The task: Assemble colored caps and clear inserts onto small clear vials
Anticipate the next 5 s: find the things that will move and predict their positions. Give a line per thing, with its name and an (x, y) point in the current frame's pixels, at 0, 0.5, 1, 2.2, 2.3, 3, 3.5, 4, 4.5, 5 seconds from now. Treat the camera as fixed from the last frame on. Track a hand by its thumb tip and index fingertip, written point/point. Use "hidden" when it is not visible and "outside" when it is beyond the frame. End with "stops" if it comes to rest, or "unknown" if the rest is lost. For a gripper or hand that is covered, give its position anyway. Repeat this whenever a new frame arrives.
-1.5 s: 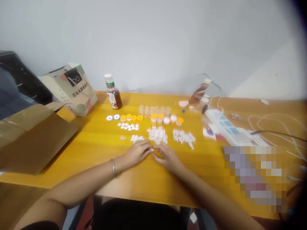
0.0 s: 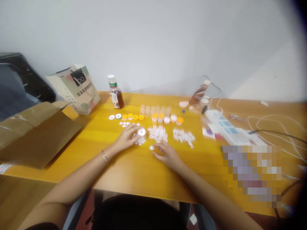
white round cap with center hole: (142, 132) (150, 145) (152, 146) (151, 146) (152, 146) (151, 148) (149, 147) stops
left hand: (140, 135)/(142, 128) (149, 148)/(153, 141) (151, 150)/(154, 143) (150, 150)/(154, 143) (151, 151)/(154, 144) (119, 132)/(120, 132) (123, 135)/(123, 135) (123, 135)/(123, 136) (121, 133)/(121, 134) (119, 137)/(121, 138)

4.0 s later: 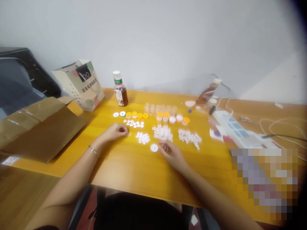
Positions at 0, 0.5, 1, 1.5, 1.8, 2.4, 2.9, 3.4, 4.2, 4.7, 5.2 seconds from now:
left hand: (127, 133)/(127, 135) (125, 131)/(125, 132) (124, 135)/(125, 136) (150, 146)/(149, 145) (154, 144)/(155, 144) (153, 147)/(155, 147) (153, 147)/(155, 147) (154, 147)/(155, 148) (149, 152)/(155, 148) stops
right hand: (161, 147)/(159, 145) (160, 148)/(158, 147) (161, 148)/(159, 147) (155, 149)/(154, 148) (155, 146)/(154, 148) (160, 147)/(159, 146) (157, 152)/(155, 145) (156, 151)/(155, 146) (156, 152)/(154, 148) (157, 153)/(153, 151) (157, 153)/(153, 151)

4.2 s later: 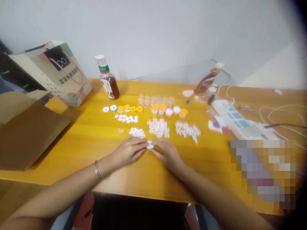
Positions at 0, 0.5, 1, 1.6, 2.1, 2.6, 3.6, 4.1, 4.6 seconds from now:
left hand: (144, 150)/(151, 145) (143, 151)/(150, 146) (143, 152)/(150, 147) (130, 130)/(134, 129) (131, 134)/(132, 133) (128, 132)/(129, 134) (148, 145)/(150, 144) (145, 146)/(152, 144) (143, 146)/(152, 144)

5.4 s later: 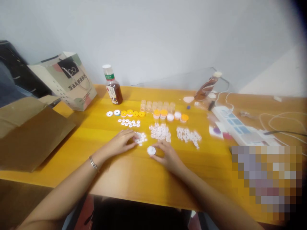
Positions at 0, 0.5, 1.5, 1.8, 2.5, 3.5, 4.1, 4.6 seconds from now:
left hand: (137, 142)/(138, 140) (137, 144)/(136, 143) (143, 150)/(145, 150) (148, 154)/(148, 154) (148, 153)/(150, 154) (152, 153)/(153, 151) (151, 149)/(153, 150) (151, 128)/(153, 127)

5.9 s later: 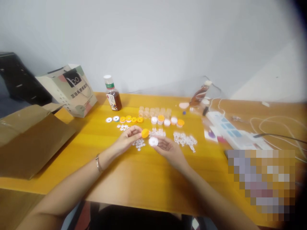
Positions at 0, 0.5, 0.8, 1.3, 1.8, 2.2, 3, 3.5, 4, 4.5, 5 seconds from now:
orange round cap: (145, 133) (148, 138) (151, 141) (150, 145) (150, 148) (149, 150) (149, 154) (149, 157) (151, 160) stops
clear plastic insert: hidden hidden hidden hidden hidden hidden hidden hidden hidden (164, 143) (157, 145)
left hand: (142, 135)/(142, 132) (146, 141)/(149, 132) (149, 145)/(152, 137) (148, 148)/(153, 141) (148, 151)/(152, 146) (149, 153)/(152, 146) (150, 160)/(153, 153) (150, 160)/(153, 155) (151, 165)/(155, 159) (154, 170)/(155, 159) (149, 142)/(150, 141)
right hand: (153, 146)/(153, 137) (153, 147)/(153, 138) (153, 148)/(152, 139) (152, 151)/(151, 142) (151, 153)/(151, 147) (152, 154)/(151, 148) (154, 155)/(155, 151) (176, 136)/(179, 139) (176, 139)/(180, 142) (163, 138)/(163, 144) (158, 142)/(158, 145)

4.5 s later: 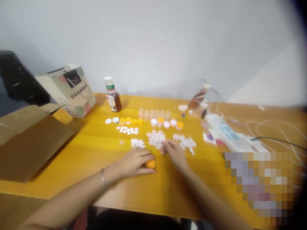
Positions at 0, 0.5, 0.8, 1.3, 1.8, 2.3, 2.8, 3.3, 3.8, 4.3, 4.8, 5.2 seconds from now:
clear plastic insert: (164, 145) (157, 147) (155, 147) (156, 146) (154, 147) (151, 147) (151, 146) (150, 148) stops
small clear plastic piece: hidden hidden hidden hidden (147, 139) (147, 140) (148, 144) (147, 146) stops
left hand: (154, 173)/(155, 162) (148, 144)/(150, 143) (149, 143)/(149, 143) (152, 146)/(151, 145) (147, 140)/(147, 141) (146, 143)/(145, 141) (148, 145)/(147, 146) (148, 146)/(147, 148) (147, 147)/(147, 150) (147, 147)/(145, 148) (148, 147)/(149, 146) (149, 146)/(149, 147)
right hand: (163, 141)/(163, 146) (158, 144)/(157, 147) (157, 145)/(157, 147) (158, 145)/(159, 146) (155, 147)/(156, 149) (151, 147)/(154, 148) (151, 147)/(148, 151) (151, 148)/(148, 153) (149, 151)/(148, 154) stops

